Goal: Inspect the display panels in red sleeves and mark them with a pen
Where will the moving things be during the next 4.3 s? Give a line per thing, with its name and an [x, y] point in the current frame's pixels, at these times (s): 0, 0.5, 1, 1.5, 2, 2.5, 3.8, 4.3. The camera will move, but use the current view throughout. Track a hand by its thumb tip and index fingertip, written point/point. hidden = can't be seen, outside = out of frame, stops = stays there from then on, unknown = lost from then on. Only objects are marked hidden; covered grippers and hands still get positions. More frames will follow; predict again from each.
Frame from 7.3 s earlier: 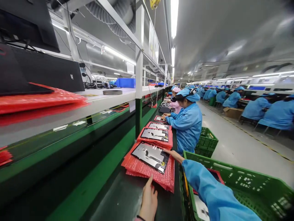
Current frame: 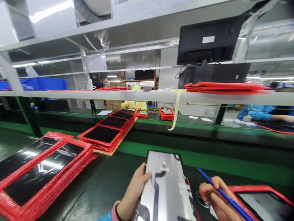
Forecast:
silver-backed display panel: [164, 190] [166, 168] [170, 169] [167, 168] [167, 167] [163, 165] [165, 166] [165, 168]
blue pen: hidden [212, 199] [221, 198] [248, 220] [233, 218] [195, 197] hidden [247, 211]
left hand: [156, 174]/[154, 166] [156, 152]/[147, 142] [164, 158]/[155, 144] [161, 157]/[150, 145] [160, 155]/[150, 144] [153, 153]/[145, 141] [158, 155]/[148, 143] [158, 157]/[148, 144]

